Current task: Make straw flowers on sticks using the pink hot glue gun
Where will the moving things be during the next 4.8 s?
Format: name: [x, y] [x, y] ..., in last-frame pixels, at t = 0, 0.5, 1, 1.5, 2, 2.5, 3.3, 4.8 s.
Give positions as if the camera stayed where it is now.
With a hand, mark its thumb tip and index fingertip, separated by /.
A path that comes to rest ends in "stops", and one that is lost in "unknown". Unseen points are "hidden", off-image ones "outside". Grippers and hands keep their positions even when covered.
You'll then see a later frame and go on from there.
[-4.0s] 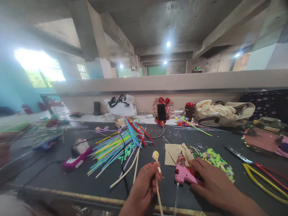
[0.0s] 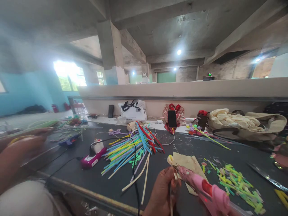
cream and yellow flower on a stem: [171, 164] [168, 162] [172, 167] [174, 168] [187, 180] [192, 190] stops
pink hot glue gun: hidden hidden [194, 184] [199, 190] stops
small cream straw petal: [176, 176] [171, 173] [181, 183] [183, 183] [195, 171] hidden hidden hidden
left hand: [174, 168]/[174, 174] [169, 168]/[171, 174] [175, 171]/[176, 182] [178, 172]/[178, 184] [184, 179]/[187, 197] [185, 190]/[188, 209] [187, 194]/[190, 211] [192, 191]/[190, 209]

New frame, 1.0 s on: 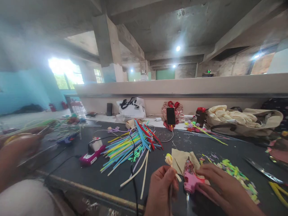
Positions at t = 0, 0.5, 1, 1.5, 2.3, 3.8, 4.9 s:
cream and yellow flower on a stem: [170, 163] [172, 164] [185, 175] [189, 185] [190, 186] [190, 186] [182, 177]
pink hot glue gun: [191, 179] [197, 184] stops
small cream straw petal: [179, 178] [181, 178] [192, 166] hidden hidden hidden hidden
left hand: [174, 167]/[174, 177] [176, 168]/[176, 179] [181, 174]/[185, 191] [183, 185]/[185, 202] [185, 189]/[188, 204] [189, 185]/[187, 203] [177, 179]/[172, 191]
right hand: [201, 188]/[195, 179] [181, 177]/[185, 186] [198, 164]/[196, 168] [194, 179]/[196, 184] [194, 182]/[197, 185] [195, 179]/[196, 184] [191, 179]/[180, 175]

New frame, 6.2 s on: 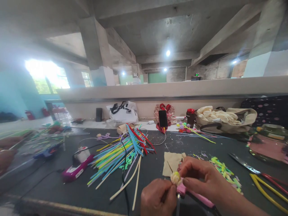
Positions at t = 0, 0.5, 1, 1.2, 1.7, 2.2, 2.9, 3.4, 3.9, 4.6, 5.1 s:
cream and yellow flower on a stem: [175, 179] [174, 174] [175, 174] [176, 175] [176, 177] [176, 176] [175, 175] [181, 181] [183, 182] [184, 176] [180, 172]
left hand: [170, 186]/[174, 196] [169, 181]/[173, 189] [171, 180]/[175, 190] [171, 182]/[175, 191] [172, 185]/[176, 191] [172, 183]/[176, 193] [171, 182]/[175, 193] [176, 188]/[180, 201] [182, 191]/[181, 203] [177, 185]/[175, 193] [176, 181]/[174, 191]
right hand: [183, 182]/[182, 182] [182, 178]/[184, 185] [180, 179]/[184, 189] [182, 179]/[184, 187] [183, 178]/[184, 183] [185, 175]/[183, 180] [181, 168]/[179, 171] [182, 192]/[175, 184] [185, 191]/[178, 186] [182, 182]/[179, 176] [184, 154]/[177, 170]

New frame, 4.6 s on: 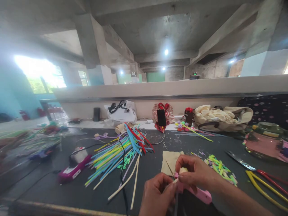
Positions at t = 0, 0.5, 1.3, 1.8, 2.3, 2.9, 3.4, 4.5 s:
cream and yellow flower on a stem: [182, 174] [178, 171] [162, 158] [163, 158] [167, 160] [161, 170] [159, 170] [157, 176]
left hand: [175, 183]/[173, 192] [175, 180]/[172, 190] [162, 168]/[166, 172] [162, 168]/[171, 178] [169, 183]/[166, 171] [163, 175]/[155, 157] [161, 171]/[154, 157] [161, 173]/[156, 162]
right hand: [179, 180]/[177, 175] [182, 153]/[175, 169] [173, 169]/[175, 178] [162, 171]/[163, 177] [169, 167]/[172, 175] [163, 178]/[170, 188] [163, 179]/[167, 187] [165, 185]/[169, 195]

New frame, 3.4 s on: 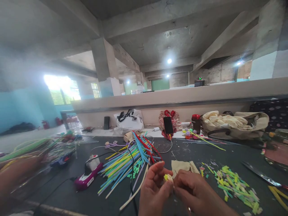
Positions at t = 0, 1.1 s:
cream and yellow flower on a stem: [169, 179] [167, 185]
left hand: [171, 180]/[163, 166] [171, 182]/[166, 171]
right hand: [174, 189]/[178, 198] [176, 196]/[181, 206]

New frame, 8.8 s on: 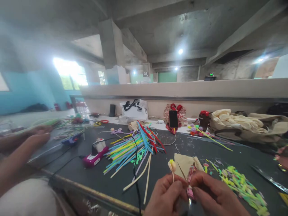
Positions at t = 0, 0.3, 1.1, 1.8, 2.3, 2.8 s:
cream and yellow flower on a stem: [172, 169] [174, 169] [173, 169] [178, 175] [173, 172] [184, 179]
small cream straw petal: hidden hidden [188, 184] [195, 197] [186, 186] hidden
left hand: [186, 182]/[187, 189] [187, 182]/[186, 189] [186, 185]/[181, 189] [193, 197]/[189, 198] [185, 187]/[181, 192] [187, 192]/[181, 201]

